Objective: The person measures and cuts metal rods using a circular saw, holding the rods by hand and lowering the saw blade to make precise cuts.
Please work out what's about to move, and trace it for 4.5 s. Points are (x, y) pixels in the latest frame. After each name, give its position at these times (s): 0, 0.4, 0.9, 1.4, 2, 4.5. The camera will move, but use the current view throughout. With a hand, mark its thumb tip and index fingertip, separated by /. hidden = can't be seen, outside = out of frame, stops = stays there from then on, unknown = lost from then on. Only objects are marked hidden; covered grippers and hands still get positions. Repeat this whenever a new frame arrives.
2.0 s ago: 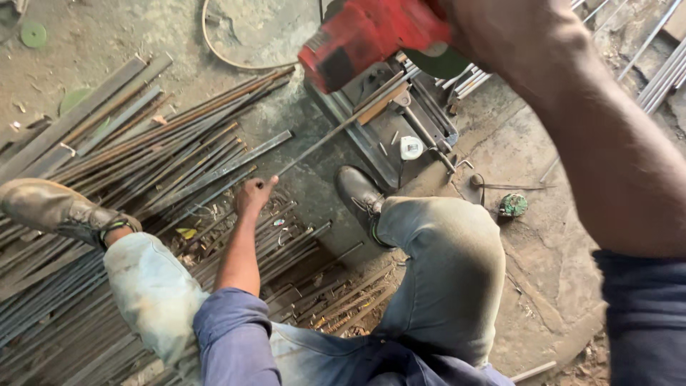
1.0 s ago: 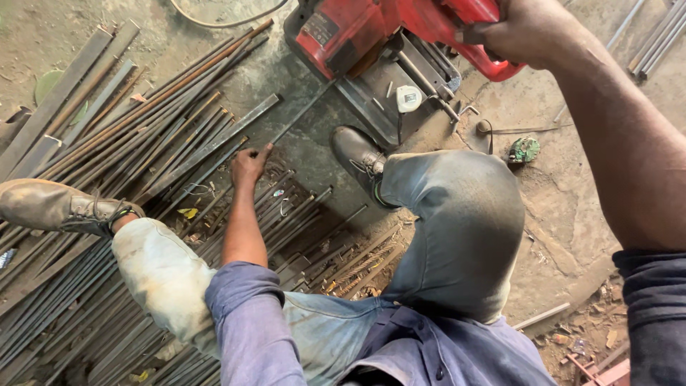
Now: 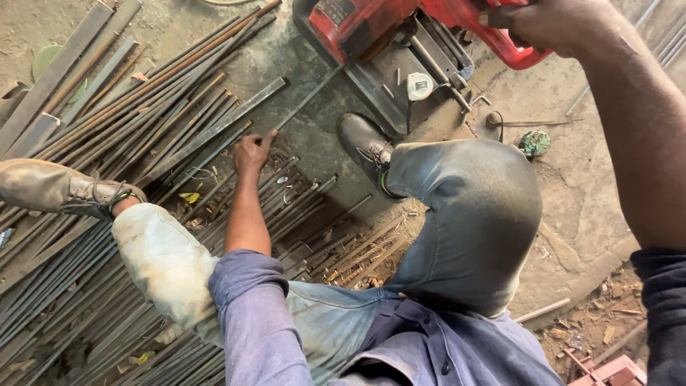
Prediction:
red chop saw: (386, 17) (386, 17) (389, 12) (396, 9) (402, 10) outside
long metal rod: (311, 96) (308, 98) (308, 97) (310, 98) (299, 108) (291, 106)
left hand: (275, 133)/(260, 139) (276, 134)/(261, 140) (274, 134)/(261, 141) (276, 134)/(263, 141) (276, 132)/(264, 144) (222, 183)/(197, 180)
right hand: (487, 22)/(504, 19) (482, 22)/(499, 9) (482, 22)/(492, 2) (481, 22)/outside (486, 35)/outside unknown

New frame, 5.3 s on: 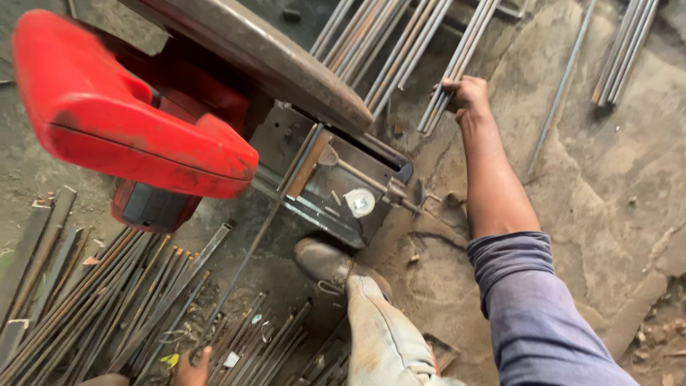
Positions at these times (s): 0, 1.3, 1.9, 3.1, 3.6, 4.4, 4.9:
bunch of cut steel rods: (461, 59) (478, 48) (469, 53) (467, 50) (468, 52) (457, 37) (458, 44)
left hand: (216, 336)/(196, 344) (209, 338)/(182, 342) (208, 342)/(182, 349) (205, 343)/(177, 345) (203, 345)/(177, 348) (201, 342)/(174, 344) (201, 346)/(173, 354)
right hand: (447, 80)/(447, 79) (436, 63)/(467, 31) (369, 58)/(373, 56) (427, 72)/(431, 22) (358, 62)/(369, 58) (394, 76)/(399, 68) (335, 54)/(345, 51)

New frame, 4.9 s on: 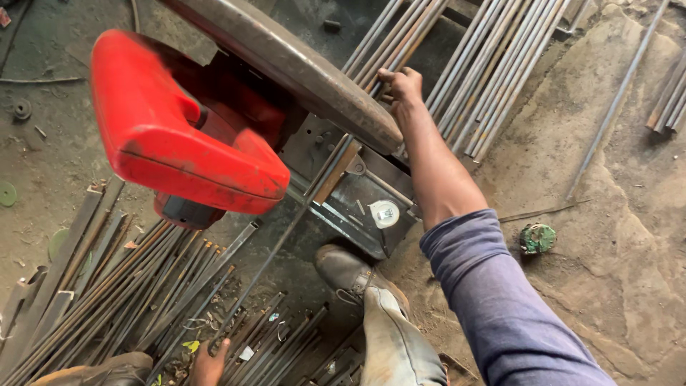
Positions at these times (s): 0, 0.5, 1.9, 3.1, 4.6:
bunch of cut steel rods: (504, 64) (502, 72) (505, 76) (490, 72) (474, 96)
left hand: (232, 332)/(207, 336) (229, 333)/(205, 335) (230, 336)/(208, 345) (224, 335)/(214, 337) (225, 343)/(218, 348)
right hand: (381, 70)/(390, 67) (393, 83)/(419, 53) (389, 102)/(381, 56) (419, 92)/(413, 72) (488, 66)/(485, 66)

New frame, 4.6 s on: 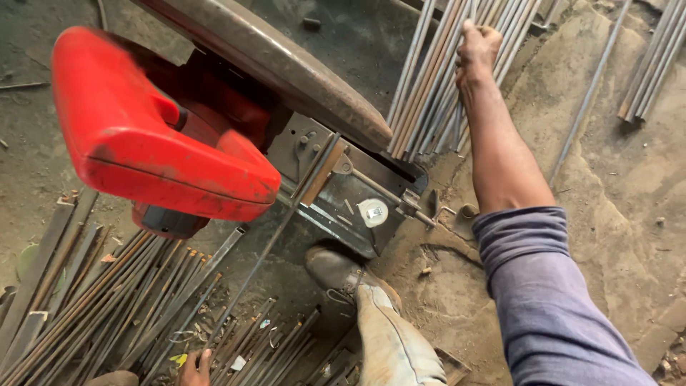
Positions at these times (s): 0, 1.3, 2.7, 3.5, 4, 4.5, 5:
long metal rod: (274, 238) (278, 233) (282, 225) (280, 229) (278, 228) (319, 165) (312, 189)
bunch of cut steel rods: (456, 70) (469, 55) (480, 52) (501, 55) stops
left hand: (212, 338)/(206, 343) (219, 334)/(218, 343) (223, 323)/(219, 329) (220, 330)/(216, 335) (221, 317)/(211, 320) (297, 213)/(282, 204) (266, 273)/(255, 269)
right hand: (469, 36)/(467, 37) (457, 24)/(461, 23) (504, 58)/(541, 31) (512, 44)/(526, 56) (390, 194)/(394, 190) (356, 195)/(360, 189) (383, 208)/(374, 185)

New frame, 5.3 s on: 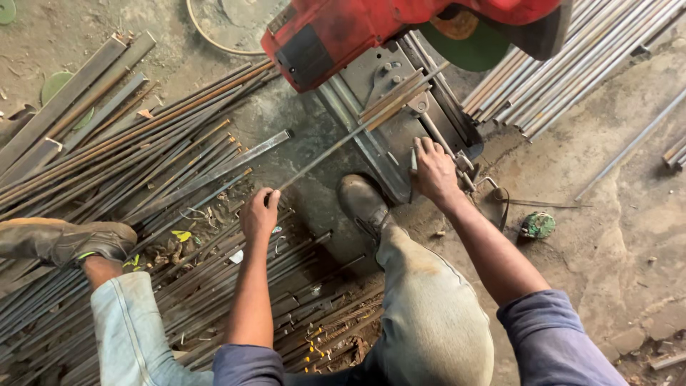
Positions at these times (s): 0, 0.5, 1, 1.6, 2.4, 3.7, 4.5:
white tape measure: (414, 160) (385, 178) (388, 193) (392, 208) (375, 183) (316, 183) (273, 201)
left hand: (279, 191)/(272, 192) (394, 185)/(383, 163) (384, 191)/(377, 178) (404, 211)/(401, 173) (383, 178)/(370, 178) (325, 179)/(317, 179) (287, 195)/(276, 196)
right hand: (413, 176)/(418, 137) (406, 172)/(403, 159) (405, 181)/(397, 176) (393, 192)/(390, 191) (416, 158)/(412, 157) (490, 43)/(482, 52) (405, 153)/(405, 146)

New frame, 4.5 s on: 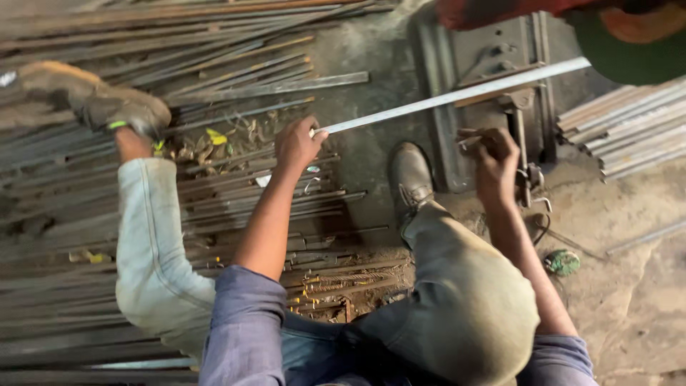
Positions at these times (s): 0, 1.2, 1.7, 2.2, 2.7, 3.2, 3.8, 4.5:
red chop saw: (525, 27) (525, 27) (525, 27) (525, 27) (525, 27) (525, 27) (525, 27) (550, 4)
long metal rod: (450, 99) (450, 99) (450, 99) (450, 99) (450, 99) (450, 99) (412, 114) (447, 90)
white tape measure: (313, 133) (284, 150) (283, 151) (283, 149) (283, 183) (401, 164) (491, 179) (529, 180)
small white chalk piece: (465, 144) (303, 147) (312, 148) (450, 153) (484, 158) (525, 163) stops
left hand: (327, 133)/(315, 130) (301, 148)/(290, 142) (303, 149)/(292, 143) (302, 149)/(290, 144) (332, 174)/(319, 163) (420, 159)/(400, 153) (253, 155)/(240, 150) (392, 116)/(386, 101)
right hand: (475, 142)/(478, 134) (331, 151)/(327, 145) (339, 155)/(338, 153) (462, 147)/(465, 142) (530, 115)/(503, 103) (478, 143)/(451, 145) (479, 180)/(489, 160) outside

